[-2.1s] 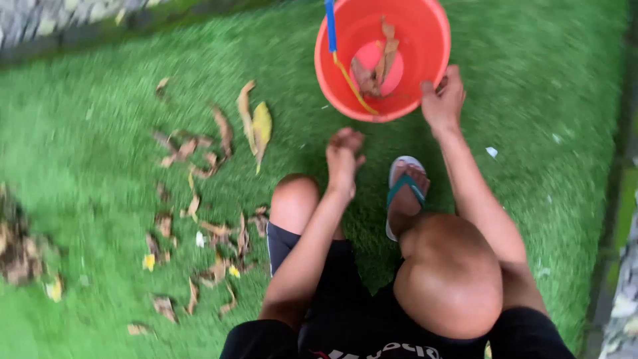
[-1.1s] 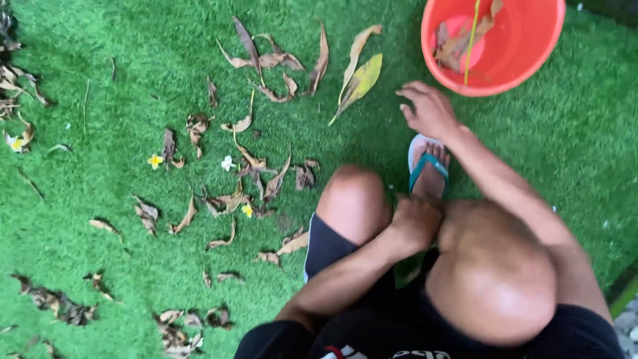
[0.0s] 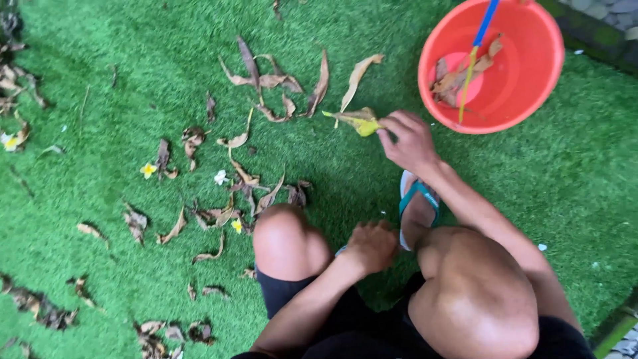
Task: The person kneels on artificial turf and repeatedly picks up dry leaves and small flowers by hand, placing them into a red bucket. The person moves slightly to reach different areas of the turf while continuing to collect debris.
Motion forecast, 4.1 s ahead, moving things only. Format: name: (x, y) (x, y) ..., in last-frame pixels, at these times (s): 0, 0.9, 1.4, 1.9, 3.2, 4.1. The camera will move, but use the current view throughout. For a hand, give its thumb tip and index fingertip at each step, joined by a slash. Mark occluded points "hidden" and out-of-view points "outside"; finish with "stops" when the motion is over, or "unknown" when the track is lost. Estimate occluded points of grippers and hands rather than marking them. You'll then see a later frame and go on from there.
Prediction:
red bucket: (490, 64) (476, 47) (456, 44) (447, 48) (415, 32) (398, 29)
broad yellow leaf: (359, 121) (444, 82) (367, 57) stops
long pale tan leaf: (356, 78) (356, 78) (356, 78) (353, 83) (406, 57) (406, 57)
left hand: (392, 252)/(392, 243) (412, 228)/(404, 218) (388, 228)/(381, 220) (388, 235)/(380, 229) (386, 235)/(380, 226) (388, 267)/(386, 259)
right hand: (378, 127)/(378, 124) (442, 102)/(439, 98) (409, 91)/(409, 85) (348, 119)/(340, 99) (385, 90)/(382, 88) (385, 145)/(383, 139)

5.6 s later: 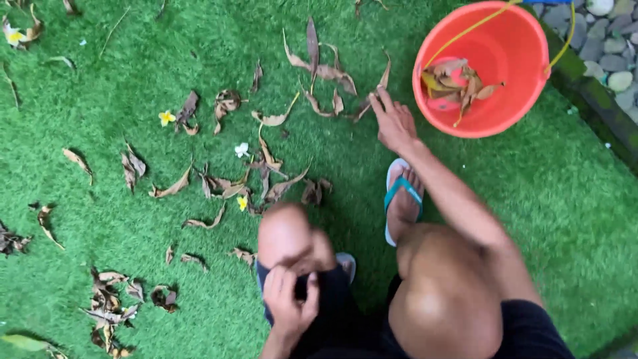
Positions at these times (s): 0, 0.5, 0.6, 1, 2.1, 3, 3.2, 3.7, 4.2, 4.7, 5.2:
red bucket: (481, 69) (481, 69) (481, 69) (481, 69) (481, 69) (481, 69) (481, 69) (463, 55) (422, 39) stops
slender brown leaf: (380, 88) (376, 105) (378, 106) (440, 112) hidden hidden hidden hidden hidden hidden hidden
small hooked dry leaf: (359, 6) hidden hidden hidden (367, 2) (357, 34) (453, 75) hidden hidden hidden hidden
long twisted brown leaf: (323, 72) (323, 72) (323, 72) (323, 72) (323, 72) (323, 72) (323, 72) (323, 72) (327, 73) (335, 93) (330, 104)
left hand: (312, 276)/(305, 274) (322, 259)/(319, 251) (322, 258)/(320, 250) (328, 258)/(327, 251) (317, 228)/(316, 226) (321, 230)/(316, 235) (323, 239)/(321, 242) (321, 260)/(322, 261) (306, 270)/(309, 269) (290, 270)/(294, 270) (301, 268)/(305, 268)
right hand: (388, 131)/(373, 96) (388, 125)/(373, 115) (381, 126)/(372, 115) (449, 113)/(440, 103) (358, 27)/(364, 15) (365, 56)/(363, 35) (456, 92)/(453, 79) (425, 114)/(426, 104) (345, 109)/(340, 102) (335, 113)/(333, 105) (360, 133)/(358, 121)

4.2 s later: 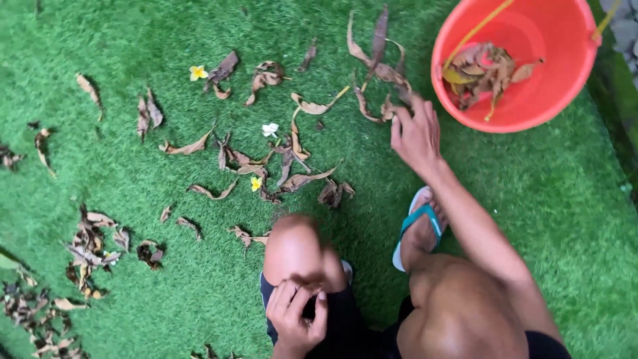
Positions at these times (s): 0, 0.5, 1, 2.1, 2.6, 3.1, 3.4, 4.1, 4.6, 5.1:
long twisted brown leaf: (383, 71) (386, 96) (383, 110) hidden hidden hidden hidden hidden hidden hidden
dark purplish-brown leaf: (379, 40) (379, 40) (379, 40) (390, 94) (399, 132) (387, 124) (398, 125) (496, 82) stops
narrow brown leaf with green stem: (401, 60) (401, 60) (401, 60) (401, 60) (401, 60) (401, 60) (401, 60) (401, 60) (394, 132) (425, 130)
left hand: (321, 291)/(323, 289) (302, 285)/(305, 285) (315, 286)/(318, 286) (304, 287)/(307, 286) (308, 290)/(313, 290) (307, 291)/(312, 288) (311, 291)/(315, 288) (309, 287)/(313, 286) (335, 300)/(348, 302) (233, 263)/(225, 258)
right hand: (397, 120)/(393, 111) (387, 123)/(387, 113) (414, 157)/(419, 145) (401, 115)/(403, 108) (404, 164)/(409, 159) (385, 142)/(389, 139) (413, 141)/(411, 142) (404, 146)/(404, 132) (389, 157)/(390, 148) (417, 163)/(418, 162)

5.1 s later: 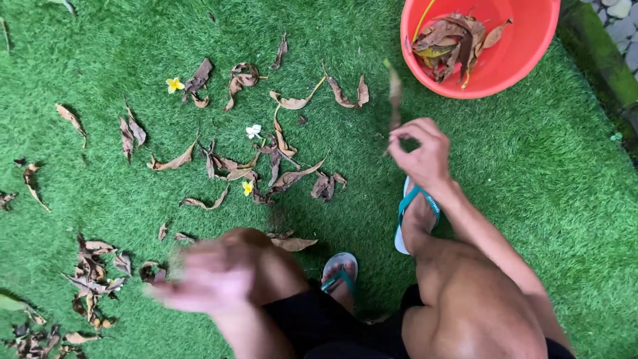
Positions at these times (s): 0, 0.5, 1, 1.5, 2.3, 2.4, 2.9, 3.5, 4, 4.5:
red bucket: (480, 38) (480, 38) (480, 38) (480, 38) (454, 41) (423, 37) (361, 0) stops
narrow brown leaf with green stem: (395, 104) (458, 37) hidden hidden hidden hidden hidden hidden hidden hidden
tan leaf with yellow stem: (294, 103) (294, 103) (294, 103) (294, 103) (294, 103) (294, 103) (294, 103) (304, 84) (366, 2) (366, 2)
left hand: (213, 257)/(205, 253) (223, 229)/(216, 221) (259, 247)/(242, 229) (264, 243)/(247, 225) (286, 247)/(269, 225) (283, 249)/(266, 228) (267, 263)/(245, 242) (260, 256)/(243, 238) (284, 238)/(265, 215) (264, 204)/(250, 197)
right hand: (393, 138)/(393, 136) (447, 79)/(445, 72) (358, 105)/(366, 84) (356, 109)/(355, 104) (420, 91)/(413, 83) (402, 86)/(394, 78) (318, 124)/(312, 117) (308, 127)/(298, 111) (321, 102)/(318, 94) (297, 82)/(296, 78)

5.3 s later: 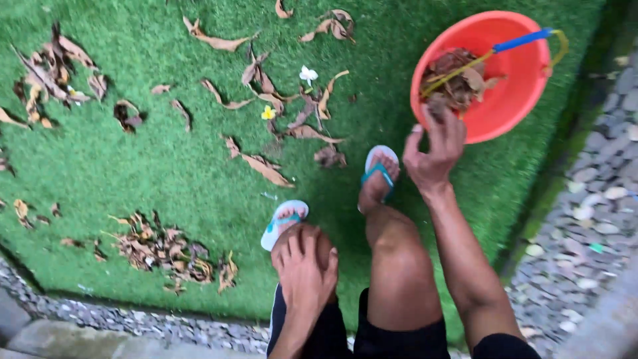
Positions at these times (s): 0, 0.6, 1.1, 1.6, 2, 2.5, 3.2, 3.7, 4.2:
pointed brown leaf: (309, 133) (309, 133) (309, 133) (313, 127) (325, 138) (477, 87) (463, 76) stops
tiny dark leaf scrap: (353, 98) (353, 98) (353, 98) (353, 98) (353, 98) (353, 98) (353, 98) (361, 111) (443, 114)
left hand: (333, 250)/(317, 228) (380, 335)/(359, 307) (406, 338)/(387, 315) (419, 254)/(420, 250) (427, 262)/(422, 262) (430, 254)/(425, 252) (413, 248)/(410, 247) (412, 243)/(409, 241) (423, 251)/(418, 247)
right hand: (421, 124)/(423, 105) (431, 192)/(428, 181) (397, 198)/(392, 191) (351, 149)/(341, 138) (358, 174)/(351, 165) (455, 148)/(460, 138) (362, 125)/(356, 112) (362, 131)/(362, 113) (435, 129)/(436, 117)

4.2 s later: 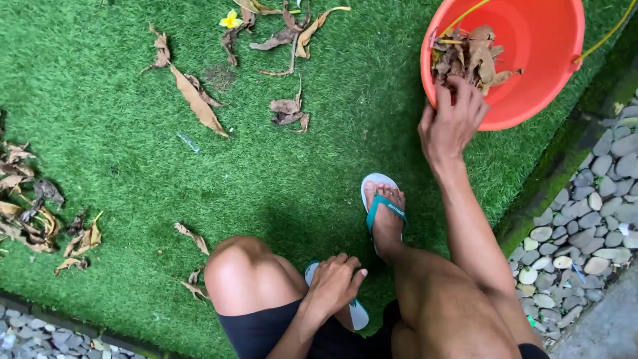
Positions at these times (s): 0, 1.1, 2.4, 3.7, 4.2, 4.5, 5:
red bucket: (501, 56) (501, 56) (501, 56) (453, 46) (241, 109) (171, 155) (107, 227)
dark curled leaf piece: (291, 119) (291, 119) (293, 120) (407, 95) hidden hidden hidden
left hand: (363, 272)/(357, 268) (350, 277)/(345, 274) (351, 279)/(346, 275) (365, 288)/(358, 282) (356, 309)/(359, 299) (335, 307)/(342, 301) (275, 303)/(282, 294)
right hand: (430, 105)/(438, 83) (316, 120)/(301, 109) (304, 144)/(305, 122) (400, 107)/(400, 107) (248, 176)/(244, 175) (185, 216)/(181, 217) (130, 262)/(120, 268)

